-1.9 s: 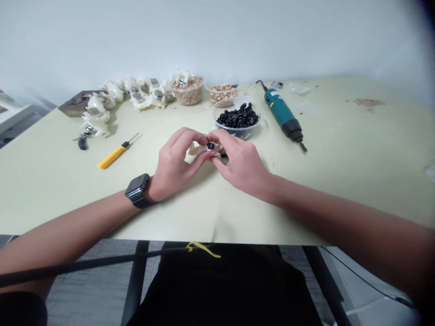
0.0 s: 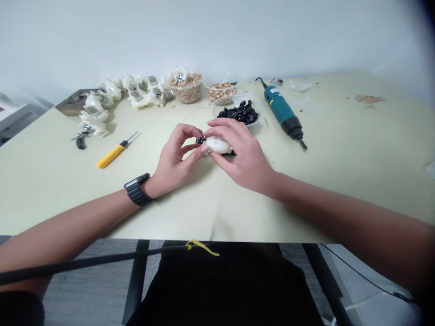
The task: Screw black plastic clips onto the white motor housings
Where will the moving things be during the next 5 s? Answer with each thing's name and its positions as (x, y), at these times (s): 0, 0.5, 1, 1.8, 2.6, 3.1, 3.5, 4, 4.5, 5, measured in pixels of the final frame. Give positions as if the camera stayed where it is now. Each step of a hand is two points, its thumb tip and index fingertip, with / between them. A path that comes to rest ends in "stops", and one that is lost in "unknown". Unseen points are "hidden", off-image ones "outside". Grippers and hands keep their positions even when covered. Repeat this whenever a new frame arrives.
white motor housing: (217, 145) (215, 148) (214, 149) (198, 147) (188, 168) (186, 168) (191, 173) (192, 177) (192, 180) (193, 181)
black plastic clip: (200, 140) (198, 142) (196, 142) (182, 135) (183, 146) (181, 145) (184, 151) (187, 155) (188, 158) (190, 160)
green-handled screwdriver: hidden hidden hidden (228, 151) (222, 144) (221, 145) (224, 153) (224, 157) stops
left hand: (208, 151)/(200, 139) (209, 151)/(199, 140) (208, 152)/(197, 140) (193, 141)/(184, 134) (189, 151)/(187, 148) (190, 151)/(184, 147) (188, 157)/(189, 152) (190, 162)/(192, 158) (191, 163)/(193, 159) (193, 166)/(194, 162)
right hand: (216, 151)/(202, 139) (210, 154)/(201, 140) (208, 157)/(200, 141) (230, 153)/(230, 152) (223, 149)/(218, 147) (223, 148)/(218, 149) (219, 161)/(222, 154) (217, 164)/(226, 163) (216, 162)/(231, 170) (214, 161)/(230, 164)

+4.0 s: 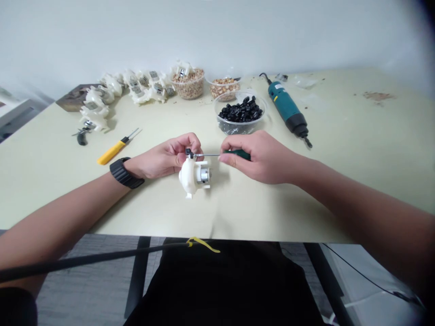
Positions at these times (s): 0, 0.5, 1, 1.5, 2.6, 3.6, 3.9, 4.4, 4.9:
white motor housing: (194, 175) (194, 177) (195, 179) (194, 175) (196, 170) (189, 150) (190, 153) (190, 154) (195, 159)
black plastic clip: (189, 152) (190, 155) (192, 157) (190, 154) (189, 149) (189, 131) (192, 133) (194, 135) (197, 140)
green-handled screwdriver: (227, 154) (226, 156) (227, 157) (226, 154) (226, 156) (226, 138) (224, 142) (223, 145) (224, 151)
left hand: (192, 159)/(194, 155) (193, 161)/(194, 156) (195, 163)/(196, 160) (193, 162)/(195, 156) (193, 158)/(194, 150) (199, 163)/(202, 144) (190, 167)/(201, 147) (189, 167)/(203, 150) (198, 174)/(204, 154)
right hand: (219, 162)/(228, 160) (218, 159)/(233, 167) (217, 158)/(233, 162) (217, 164)/(228, 159) (211, 154)/(222, 161) (216, 142)/(218, 148) (221, 147)/(217, 146) (222, 149)/(217, 145) (218, 150)/(231, 161)

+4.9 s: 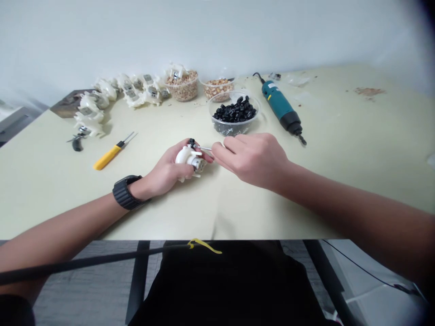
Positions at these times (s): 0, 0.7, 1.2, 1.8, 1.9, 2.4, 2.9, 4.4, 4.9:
white motor housing: (190, 161) (192, 161) (194, 162) (195, 164) (196, 165) (196, 164) (195, 153) (183, 136) (182, 136)
black plastic clip: (192, 142) (191, 144) (194, 145) (196, 145) (197, 147) (198, 145) (196, 137) (180, 122) (179, 121)
green-handled screwdriver: (219, 152) (217, 156) (219, 156) (219, 157) (220, 158) (224, 162) (221, 144) (223, 145) (177, 165)
left hand: (194, 176)/(200, 155) (199, 178)/(199, 157) (201, 178)/(201, 159) (202, 179)/(202, 159) (203, 181)/(203, 161) (203, 178)/(203, 158) (202, 168)/(203, 148) (191, 148)/(189, 131) (191, 147)/(187, 131)
right hand: (213, 151)/(227, 161) (212, 154)/(215, 165) (211, 156)/(224, 169) (210, 158)/(221, 167) (211, 160)/(222, 167) (202, 155)/(225, 167) (212, 149)/(217, 160) (223, 146)/(224, 145) (182, 205)/(211, 214)

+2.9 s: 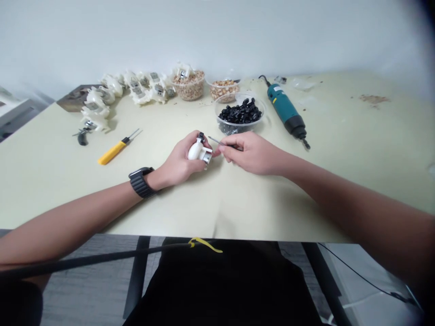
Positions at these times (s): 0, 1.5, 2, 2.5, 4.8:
white motor housing: (200, 152) (189, 135) stops
black plastic clip: (201, 136) (186, 121) stops
green-handled screwdriver: (226, 145) (227, 145) (181, 163) stops
left hand: (206, 167)/(207, 148) (196, 147)/(194, 130) stops
right hand: (217, 149)/(221, 160) (227, 146)/(228, 145) (190, 201)/(216, 212) unknown

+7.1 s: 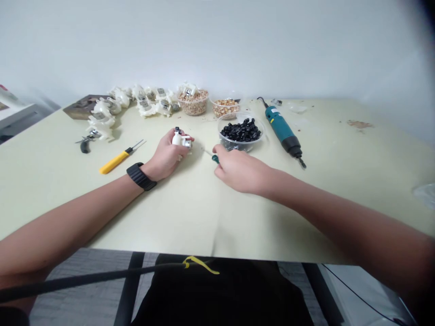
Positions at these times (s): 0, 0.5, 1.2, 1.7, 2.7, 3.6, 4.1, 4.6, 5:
white motor housing: (181, 140) (193, 153) (195, 158) (197, 160) (200, 165) (203, 169) (200, 160) stops
black plastic clip: (177, 129) (195, 140) (199, 143) (200, 145) (203, 149) (206, 152) (202, 144) (198, 142) (198, 143)
green-handled screwdriver: (215, 158) (230, 150) (222, 153) (222, 157) (224, 162) (225, 168) (229, 152) (225, 154) (223, 154)
left hand: (189, 154)/(184, 137) (197, 170)/(200, 149) (195, 172)/(203, 155) (196, 175)/(206, 158) (203, 181)/(205, 162) (206, 182)/(206, 166) (205, 175)/(209, 156) (202, 174)/(205, 152) (202, 174)/(204, 154)
right hand: (221, 165)/(215, 158) (223, 153)/(224, 155) (219, 156)/(218, 159) (219, 155)/(219, 159) (216, 160)/(226, 172) (212, 160)/(223, 172) (219, 153)/(223, 162) (221, 157)/(219, 159) (220, 158)/(218, 158)

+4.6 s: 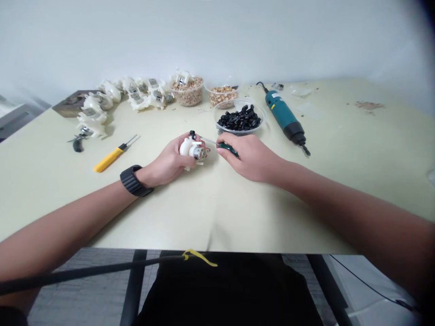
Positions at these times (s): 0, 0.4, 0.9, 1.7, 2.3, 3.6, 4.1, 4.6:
white motor housing: (193, 150) (194, 152) (194, 153) (197, 157) (198, 158) (201, 165) (201, 160) (193, 154)
black plastic clip: (192, 134) (193, 135) (195, 137) (198, 140) (198, 140) (203, 145) (202, 142) (194, 137)
green-handled screwdriver: (223, 146) (220, 146) (219, 145) (220, 150) (226, 150) (223, 159) (224, 159) (224, 141)
left hand: (199, 168)/(201, 145) (199, 168)/(200, 147) (196, 169)/(201, 149) (198, 173)/(200, 154) (202, 171)/(202, 154) (204, 175)/(203, 160) (204, 174)/(204, 157) (195, 170)/(202, 148)
right hand: (219, 149)/(217, 151) (217, 150)/(216, 150) (219, 146)/(224, 153) (214, 149)/(222, 156) (214, 148)/(220, 160) (210, 155)/(223, 170) (202, 148)/(226, 164) (219, 146)/(219, 153)

